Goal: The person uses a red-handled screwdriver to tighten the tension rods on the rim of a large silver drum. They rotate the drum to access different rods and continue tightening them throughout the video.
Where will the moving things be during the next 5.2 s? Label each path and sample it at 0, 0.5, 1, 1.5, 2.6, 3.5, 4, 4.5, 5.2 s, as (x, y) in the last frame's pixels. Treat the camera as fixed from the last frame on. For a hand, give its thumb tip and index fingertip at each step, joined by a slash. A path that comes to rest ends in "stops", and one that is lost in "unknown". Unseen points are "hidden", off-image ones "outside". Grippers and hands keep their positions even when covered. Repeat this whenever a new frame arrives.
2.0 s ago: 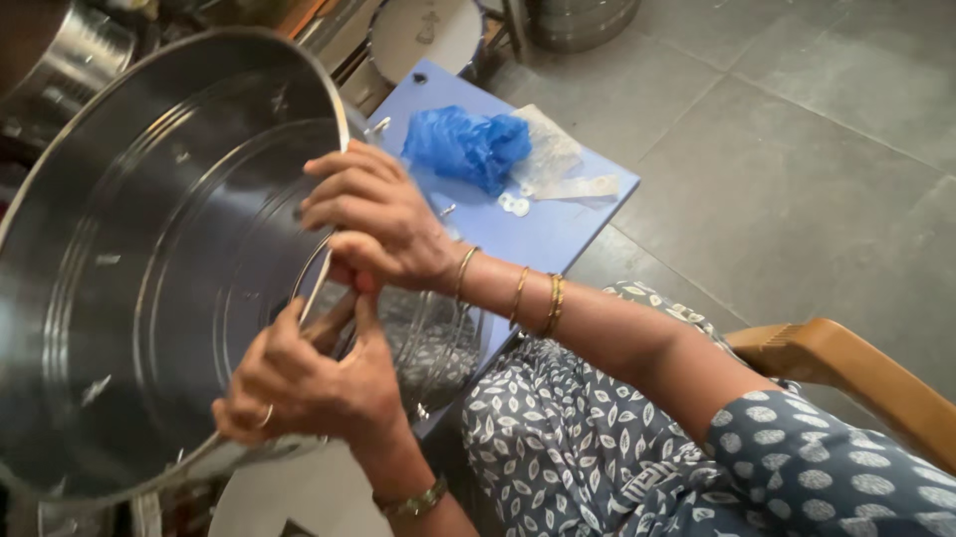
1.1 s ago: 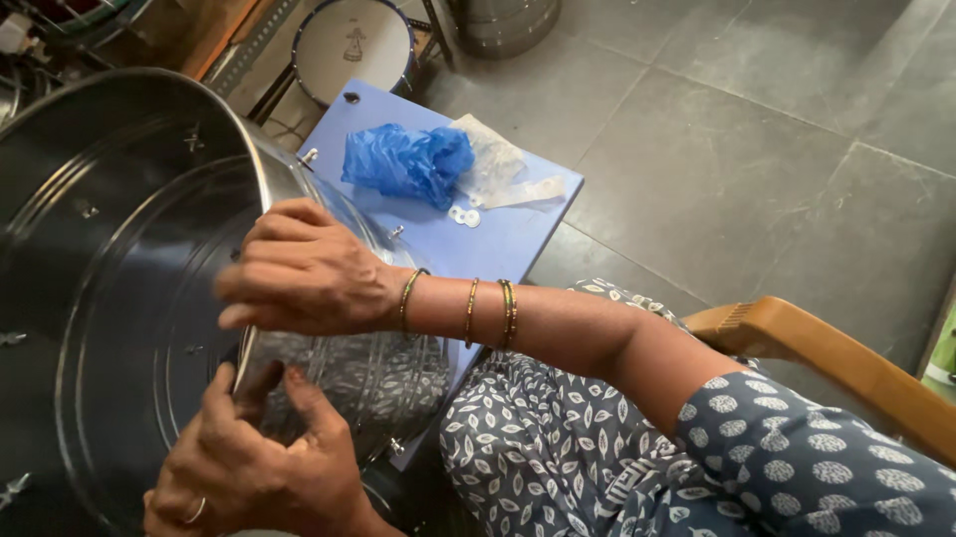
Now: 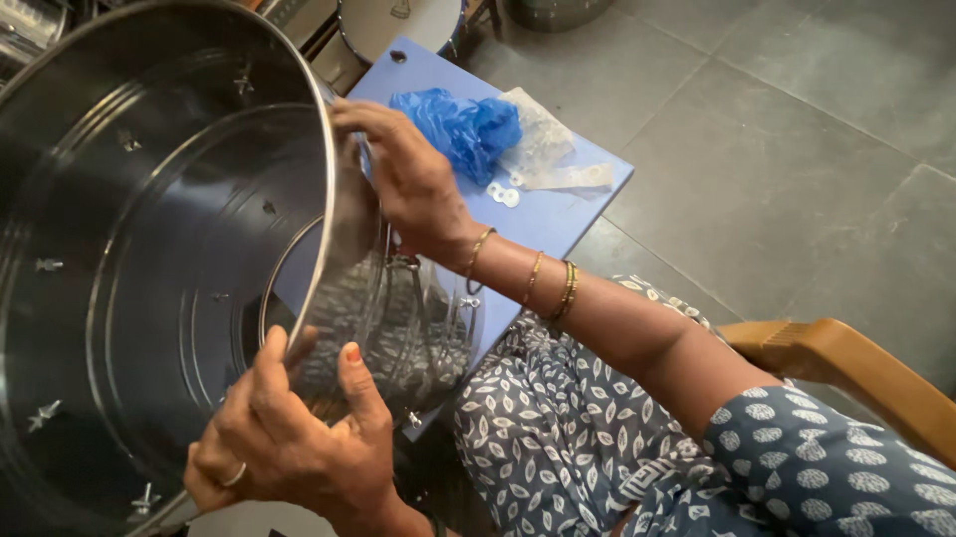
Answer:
large silver drum shell: (232, 261) (241, 268) (242, 272) (254, 265) (327, 263) (353, 325) (296, 343) (232, 363) (209, 265)
red-handled screwdriver: hidden (394, 296) (374, 288) (368, 255) (422, 363) (443, 334) (468, 322) (487, 282) (500, 281)
left hand: (348, 352)/(280, 349) (367, 363)/(277, 358) (348, 349)/(266, 364) (323, 346)/(256, 352) (309, 354)/(251, 339) (275, 328)/(260, 324) unknown
right hand: (378, 162)/(346, 127) (440, 228)/(424, 216) (426, 282)/(429, 251) (407, 310)/(433, 299) (440, 420)/(454, 405) (447, 390)/(459, 384) (462, 338)/(463, 340) (482, 316)/(484, 324) (518, 318)/(527, 317)

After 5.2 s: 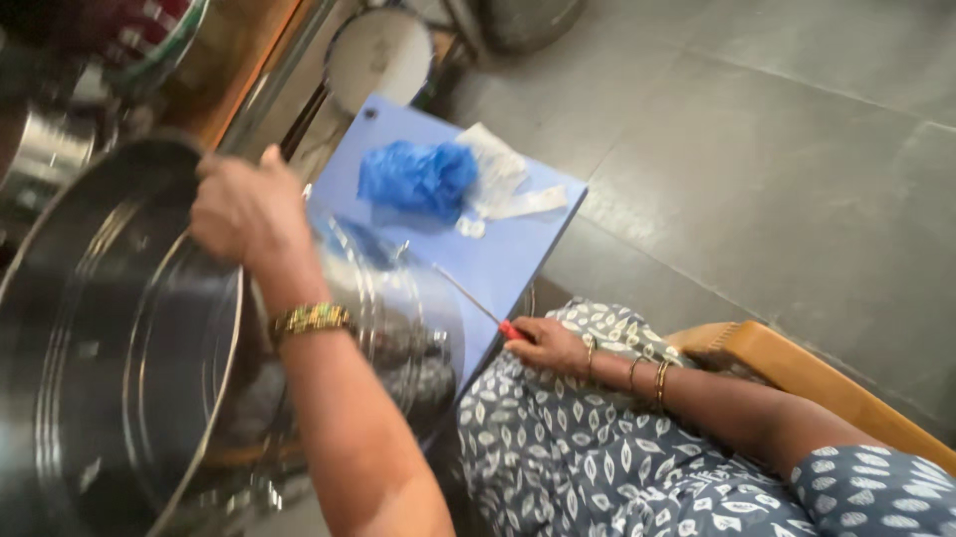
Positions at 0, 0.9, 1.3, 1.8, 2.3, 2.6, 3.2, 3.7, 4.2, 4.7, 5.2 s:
large silver drum shell: (209, 336) (189, 348) (210, 411) (190, 449) (172, 468) (192, 465) stops
red-handled screwdriver: (485, 310) (482, 312) (477, 245) (418, 270) (388, 325) (378, 354) (287, 447) (362, 360) (372, 349) (330, 391) (323, 343)
left hand: (272, 150)/(226, 184) (268, 355)/(245, 405) (256, 370)/(243, 423) (244, 390)/(234, 432) (216, 479)/(196, 479) (378, 436)/(372, 421) (316, 449)/(290, 437) (417, 401)/(411, 379) (394, 402)/(394, 382) (334, 443)/(280, 426) (391, 356)/(330, 343)
right hand: (503, 346)/(516, 342) (507, 328)/(500, 312) (515, 269)/(502, 250) (454, 226)/(440, 239) (418, 288)/(409, 287) (415, 381)/(410, 366) (319, 455)/(250, 482) (376, 327)/(373, 299) (388, 397)/(393, 388) (386, 366)/(362, 356) (372, 294)/(350, 295)

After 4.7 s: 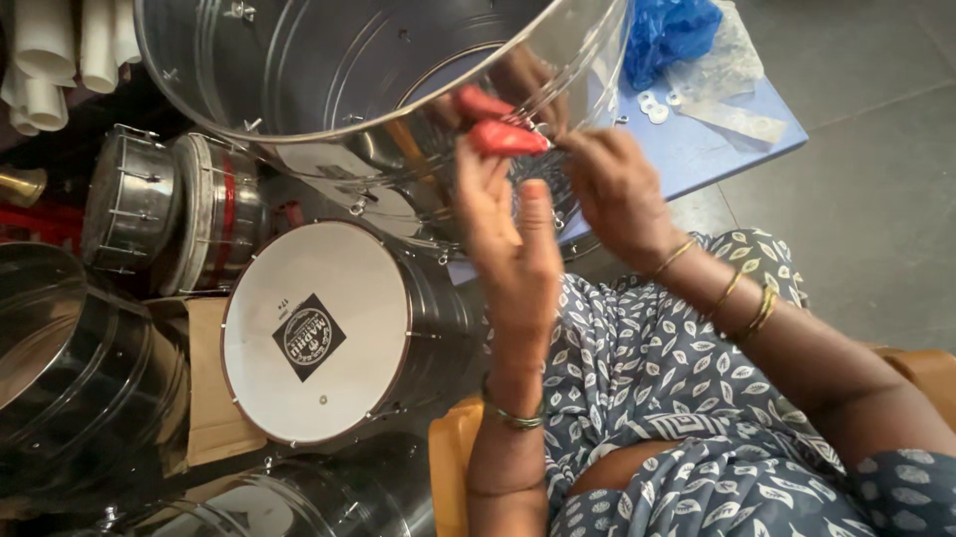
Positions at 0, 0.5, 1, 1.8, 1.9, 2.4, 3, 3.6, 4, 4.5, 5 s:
red-handled screwdriver: (530, 142) (574, 81) (523, 150) (533, 164) (532, 160) (546, 119) (502, 171) (456, 139) (528, 172) stops
left hand: (541, 184)/(483, 135) (623, 145)/(586, 84) (596, 202)/(600, 180) (517, 198)/(531, 185) (486, 213)/(498, 192) (608, 157)/(519, 109) (633, 182)/(617, 126) (587, 202)/(588, 165) (551, 219)/(544, 181) (621, 221)/(617, 216) (523, 224)/(534, 211)
right hand: (571, 161)/(560, 134) (654, 63)/(642, 45) (607, 152)/(593, 132) (541, 118)/(521, 118) (587, 102)/(566, 98) (539, 267)/(540, 219) (655, 90)/(636, 78) (513, 163)/(475, 172) (552, 145)/(526, 144) (558, 105)/(527, 100) (568, 106)/(540, 107)

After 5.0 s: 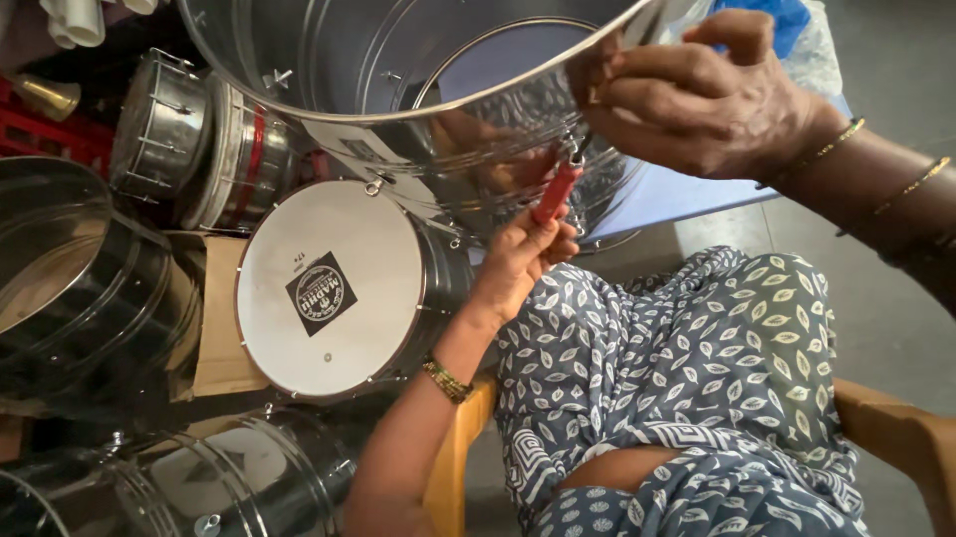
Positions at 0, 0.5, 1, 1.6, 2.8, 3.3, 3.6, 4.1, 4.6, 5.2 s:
large silver drum shell: (433, 90) (433, 90) (433, 90) (433, 90) (433, 90) (433, 90) (453, 69) (481, 39) (499, 51) (494, 59)
red-handled screwdriver: (569, 167) (552, 164) (579, 144) (581, 110) outside outside outside outside (835, 85) (684, 52)
left hand: (549, 222)/(562, 210) (502, 190)/(494, 188) (605, 127)/(565, 97) (597, 124)/(577, 94) (443, 253)/(465, 246) (681, 40)/(656, 30) unknown
right hand: (620, 114)/(591, 111) (641, 170)/(635, 140) (566, 237)/(581, 175) (565, 169)/(589, 109) (808, 48)/outside outside outside outside (836, 116)/outside (687, 39)/(691, 11)

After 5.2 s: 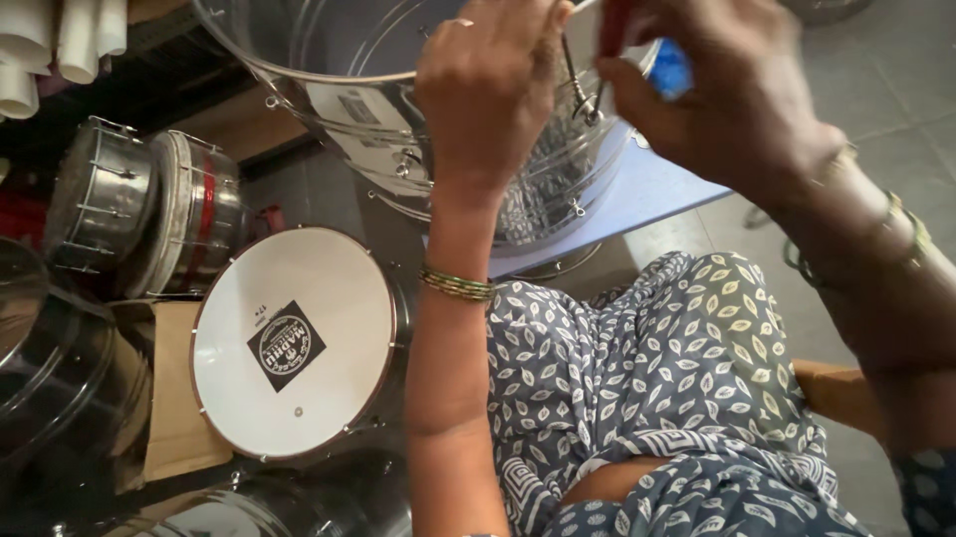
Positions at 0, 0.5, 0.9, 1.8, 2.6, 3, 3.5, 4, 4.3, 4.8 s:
large silver drum shell: (441, 90) (447, 62) (447, 62) (447, 62) (431, 43) (428, 37) (436, 5) (433, 16) (428, 49) (419, 54)
red-handled screwdriver: (608, 60) (656, 64) (580, 138) (561, 111) (633, 77) (635, 121) (607, 128) (596, 150) (591, 151) (585, 156)
left hand: (562, 8)/outside (557, 198)/(557, 186) (568, 187)/(581, 173) (404, 143)/(405, 144) (471, 104)/(423, 94) (473, 108)/(422, 87) (470, 134)/(408, 99) (490, 123)/(420, 91) (495, 123)/(423, 85) (500, 117)/(434, 80)
right hand: (608, 51)/(609, 23) (712, 15)/(722, 0) (597, 166)/(584, 180) (477, 182)/(429, 158) outside (733, 63)/(725, 70) (636, 135)/(669, 104) (611, 168)/(617, 175) (587, 186)/(569, 197) (577, 188)/(539, 217)

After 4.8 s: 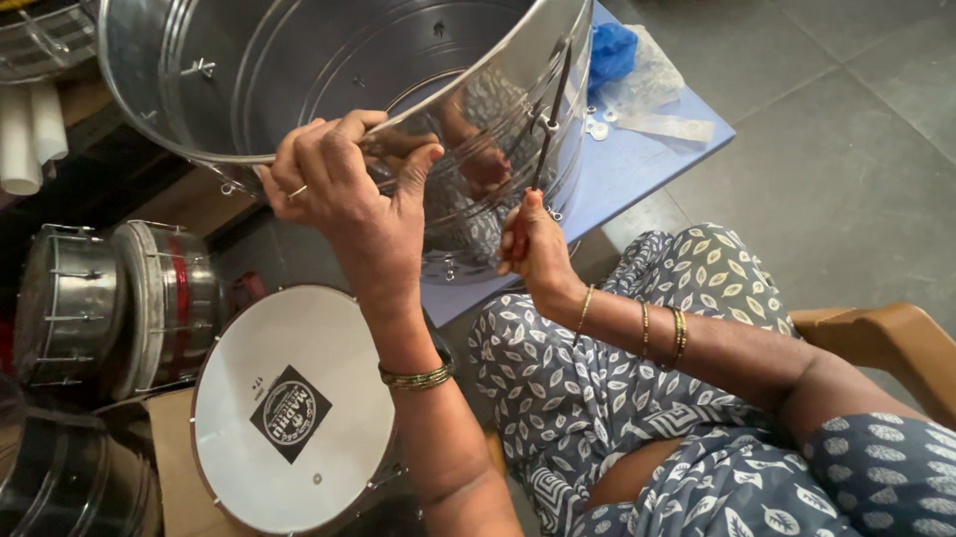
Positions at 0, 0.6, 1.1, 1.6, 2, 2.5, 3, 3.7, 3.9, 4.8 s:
large silver drum shell: (358, 104) (373, 61) (426, 9) (426, 9) (426, 9) (426, 9) (400, 22) (402, 3) (411, 17) (391, 63)
red-handled screwdriver: (541, 161) (521, 170) (504, 172) (506, 183) (517, 181) (497, 212) (493, 206) (454, 175) (451, 182) hidden
left hand: (450, 146)/(378, 125) (444, 150)/(366, 121) (472, 231)/(446, 225) (368, 177)/(328, 161) (482, 245)/(486, 231) (490, 242)/(489, 232) (479, 247)/(475, 242) (424, 189)/(362, 172) (436, 186)/(369, 169) (364, 148)/(342, 157)
right hand: (541, 193)/(511, 228) (506, 202)/(495, 225) (480, 231)/(479, 234) (493, 227)/(492, 235) (498, 227)/(513, 229) (510, 161)/(513, 116) (486, 116)/(488, 31) (483, 166)/(486, 20) (438, 220)/(382, 95) (445, 156)/(388, 139)

